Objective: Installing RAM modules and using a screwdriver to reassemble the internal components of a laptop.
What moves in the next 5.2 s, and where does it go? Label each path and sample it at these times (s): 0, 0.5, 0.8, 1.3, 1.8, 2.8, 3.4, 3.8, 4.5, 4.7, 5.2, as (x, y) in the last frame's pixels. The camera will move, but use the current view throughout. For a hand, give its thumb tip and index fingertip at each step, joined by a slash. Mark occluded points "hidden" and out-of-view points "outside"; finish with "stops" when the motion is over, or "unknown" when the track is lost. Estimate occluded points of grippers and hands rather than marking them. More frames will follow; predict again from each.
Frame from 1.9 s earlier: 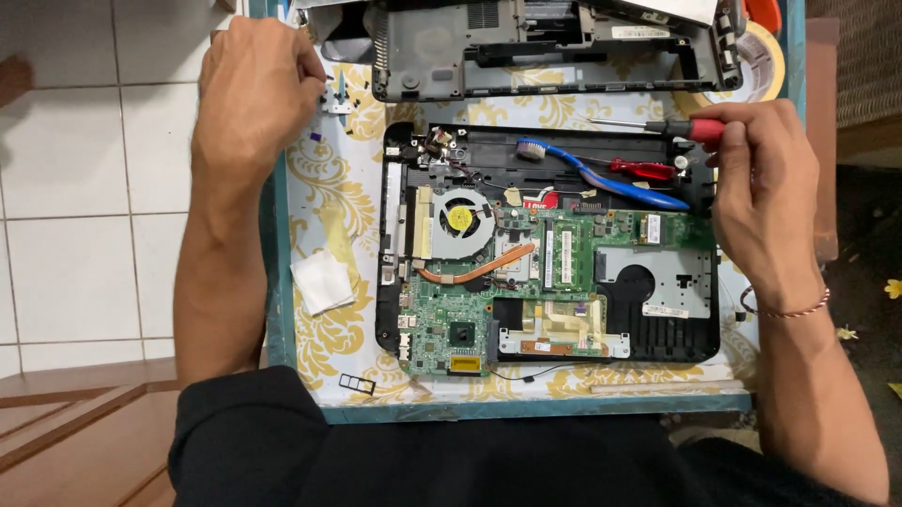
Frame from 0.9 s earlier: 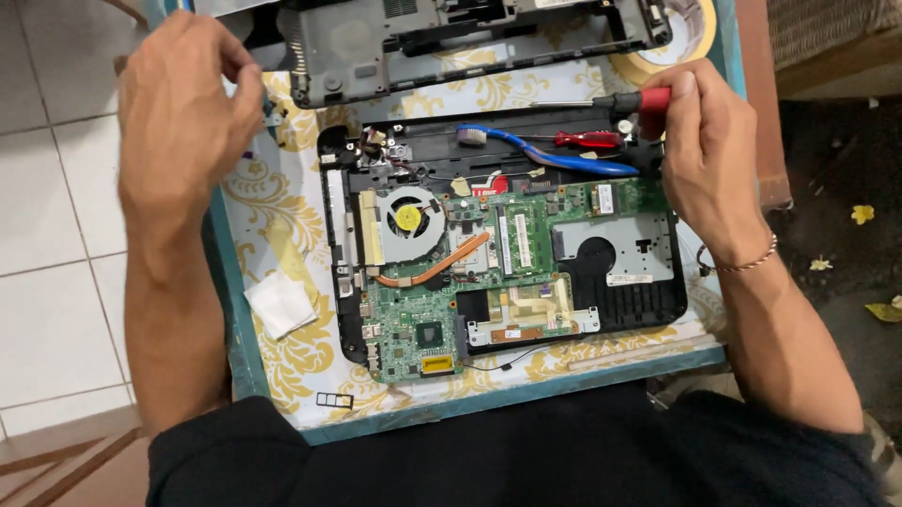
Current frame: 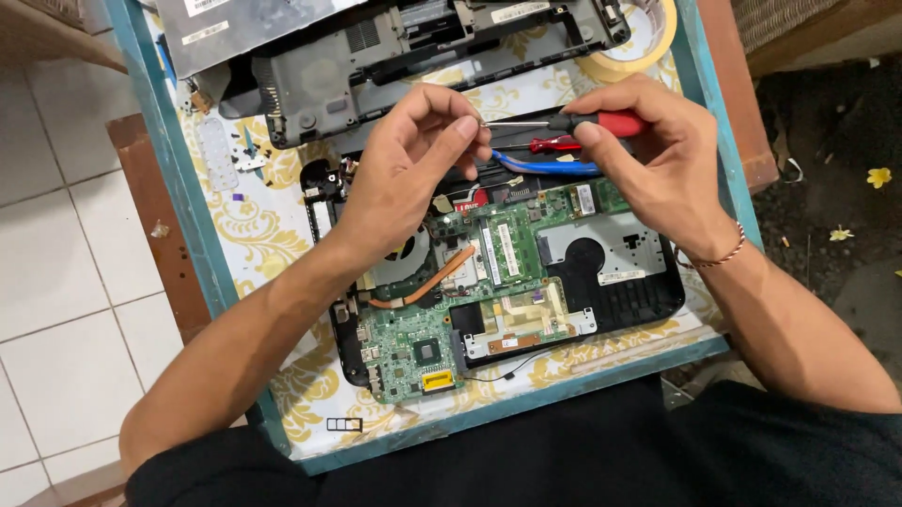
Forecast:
red and black handled screwdriver: (578, 124) (570, 126) (568, 126) (573, 124) (628, 81) (661, 191) (613, 203) hidden hidden hidden hidden
tiny screw: (482, 124) (474, 122) (475, 126) (480, 122) (535, 64) hidden hidden hidden hidden hidden hidden
left hand: (470, 126)/(478, 125) (465, 126)/(470, 125) (469, 129)/(466, 135) (483, 144)/(471, 104) (531, 229)/(567, 199) (526, 232)/(561, 203) (526, 231)/(562, 204) (527, 232)/(560, 210) (525, 233)/(560, 211) (526, 234)/(562, 212) (527, 234)/(555, 210)
right hand: (581, 124)/(574, 109) (568, 128)/(566, 111) (563, 133)/(564, 112) (576, 120)/(567, 113) (642, 73)/(633, 68) (646, 198)/(652, 191) (616, 224)/(611, 197) (563, 219)/(590, 195) (634, 196)/(578, 200) (600, 197)/(588, 198) (629, 214)/(566, 196)

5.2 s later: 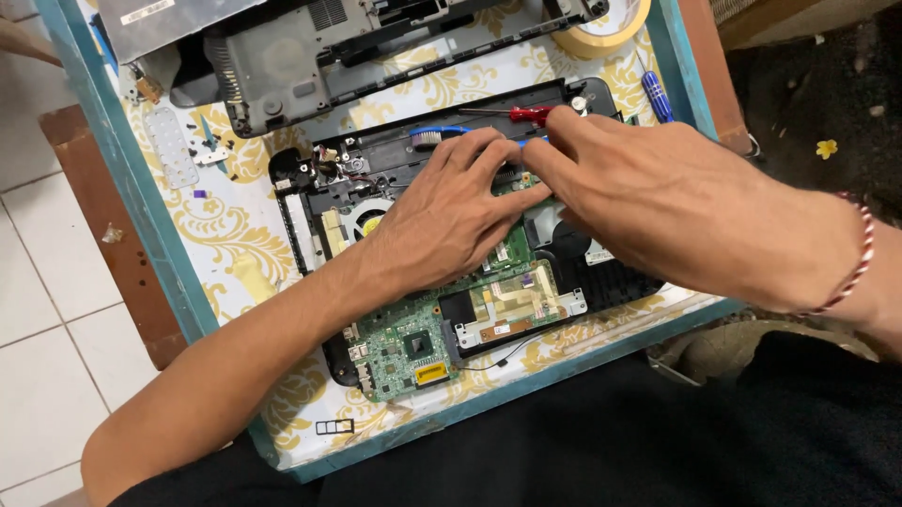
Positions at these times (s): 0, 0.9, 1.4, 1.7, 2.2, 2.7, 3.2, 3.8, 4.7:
red and black handled screwdriver: hidden hidden hidden hidden hidden (619, 142) (549, 81) (550, 80) (568, 56)
left hand: (516, 216)/(544, 190) (513, 213)/(538, 191) (513, 214)/(544, 185) (512, 214)/(549, 185) (514, 213)/(549, 181) (503, 206)/(527, 162) (211, 15)/(200, 88) (184, 137)/(195, 134) (190, 129)/(188, 130)
right hand: (621, 189)/(557, 174) (640, 181)/(578, 191) (636, 191)/(581, 204) (556, 207)/(577, 184) (562, 196)/(578, 189) (591, 174)/(586, 134) (559, 55)/(531, 69) (557, 54)/(539, 76) (574, 31)/(553, 53)

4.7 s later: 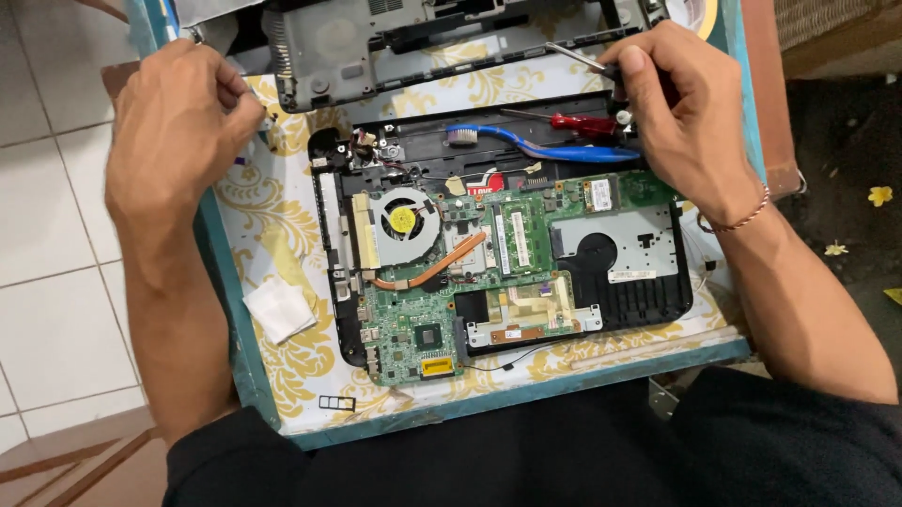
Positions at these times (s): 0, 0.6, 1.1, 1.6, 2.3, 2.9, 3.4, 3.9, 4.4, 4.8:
red and black handled screwdriver: (620, 73) (584, 135) (565, 195) (535, 236) (538, 208) (532, 229) (432, 158) (385, 133) (397, 118) (392, 137)
blue toothbrush: (538, 151) (532, 133) (539, 135) stops
small metal hinge bracket: (369, 144) (369, 144) (369, 144) (369, 144) (369, 144) (369, 144) (371, 146) (358, 163) (361, 155) (360, 154)
left hand: (241, 100)/(238, 101) (212, 76)/(215, 68) (176, 20)/(157, 84) (219, 34)/(211, 68) (313, 166)/(297, 178) (328, 171)/(309, 172) (356, 151)/(354, 121) (345, 162)/(304, 167) (318, 151)/(334, 138) (307, 155)/(324, 144)
right hand: (631, 49)/(606, 68) (558, 151)/(575, 125) (529, 261)/(571, 199) (514, 299)/(538, 235) (514, 287)/(524, 211) (513, 299)/(527, 232) (404, 190)/(402, 159) (361, 154)/(379, 148) (372, 150)/(376, 141) (362, 161)/(355, 142)

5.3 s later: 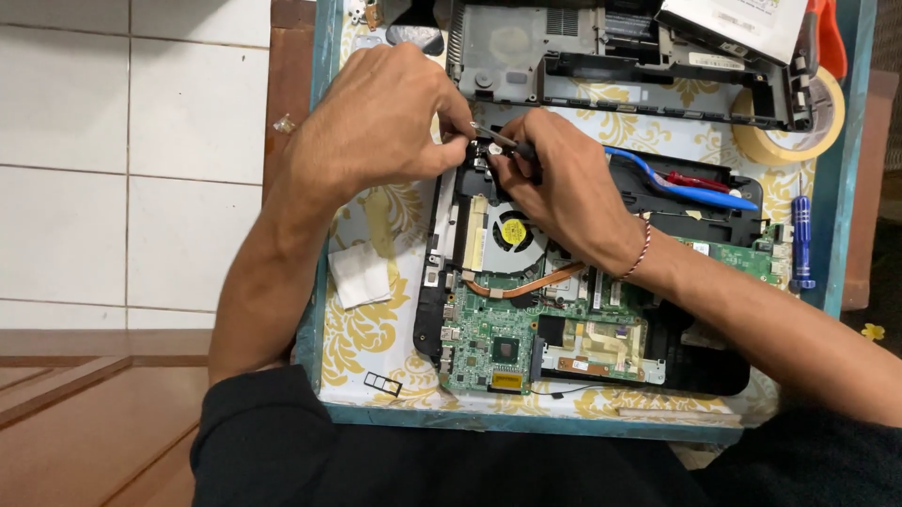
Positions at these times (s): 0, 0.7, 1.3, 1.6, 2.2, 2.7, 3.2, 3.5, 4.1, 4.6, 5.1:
red and black handled screwdriver: (521, 149) (505, 173) (529, 166) (566, 152) (649, 178) (760, 189) (737, 179) (730, 177) (726, 177) stops
left hand: (456, 134)/(468, 132) (452, 132)/(470, 128) (455, 138)/(483, 132) (459, 148)/(491, 141) (499, 175)/(493, 149) (398, 46)/(399, 50) (338, 49)/(353, 49) (367, 58)/(382, 58) (376, 69)/(390, 75) (378, 66)/(389, 83) (421, 0)/(422, 8)
right hand: (495, 159)/(517, 155) (505, 163)/(507, 166) (531, 164)/(508, 158) (556, 153)/(543, 144) (611, 165)/(635, 187) (698, 168)/(722, 180) (676, 173)/(718, 184) (672, 173)/(715, 184) (671, 174)/(712, 185) (666, 175)/(704, 185) (666, 172)/(705, 181)

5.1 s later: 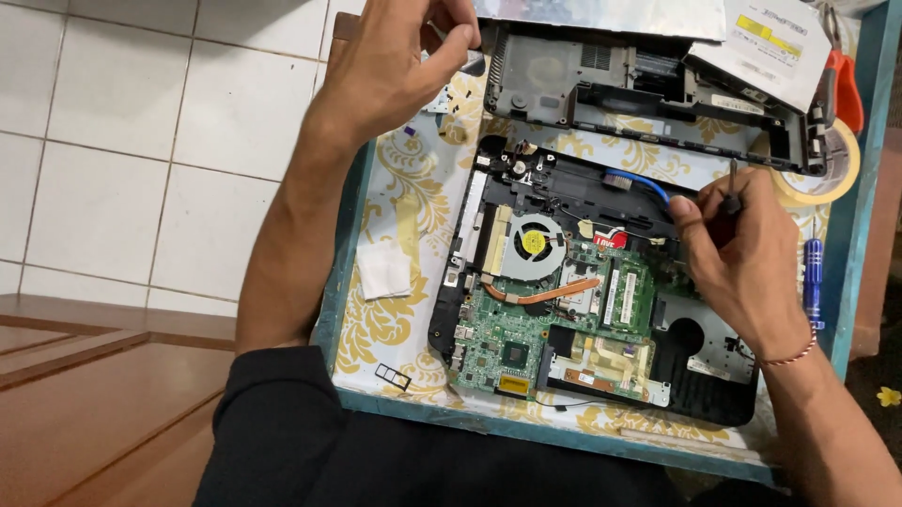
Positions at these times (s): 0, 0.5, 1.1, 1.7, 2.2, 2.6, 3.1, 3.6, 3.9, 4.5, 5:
red and black handled screwdriver: (730, 206) (696, 206) (702, 198) (691, 195) (617, 164) (590, 154) (576, 150) (561, 146) (552, 144) (543, 144) hidden
tiny screw: hidden (608, 111) (631, 137) (625, 155) (555, 155) hidden hidden hidden hidden hidden hidden
left hand: (469, 27)/(469, 34) (609, 116)/(601, 99) (636, 134)/(642, 118) (624, 153)/(637, 141) (537, 147)/(554, 151) (524, 144)/(542, 147) (513, 134)/(534, 142) (523, 139)/(536, 141) (527, 139)/(529, 133) (511, 142)/(513, 156) (533, 148)/(504, 145)
right hand: (678, 200)/(715, 212) (688, 208)/(691, 193) (691, 195)/(692, 182) (678, 192)/(685, 171) (606, 172)/(623, 151) (582, 163)/(591, 142) (572, 161)/(582, 138) (559, 154)/(559, 130) (544, 153)/(553, 127) (537, 153)/(556, 138) (529, 149)/(549, 125)

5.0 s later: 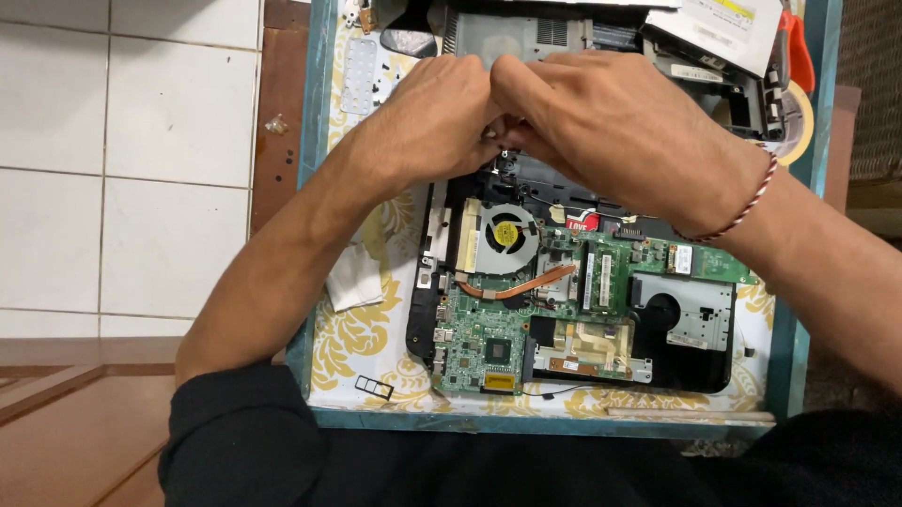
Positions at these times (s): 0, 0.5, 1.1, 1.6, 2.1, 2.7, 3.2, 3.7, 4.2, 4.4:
red and black handled screwdriver: hidden hidden (522, 119) (509, 108) (508, 108) hidden hidden hidden hidden hidden
left hand: (506, 133)/(475, 133) (492, 130)/(472, 133) (477, 145)/(489, 138) (479, 152)/(485, 142) (475, 145)/(483, 130) stops
right hand: (505, 136)/(525, 110) (502, 121)/(524, 103) (540, 131)/(514, 96) (505, 121)/(514, 89) (503, 124)/(498, 58) (489, 122)/(489, 59) (536, 111)/(480, 55) (494, 118)/(496, 63) (522, 116)/(508, 89) (528, 111)/(509, 93)

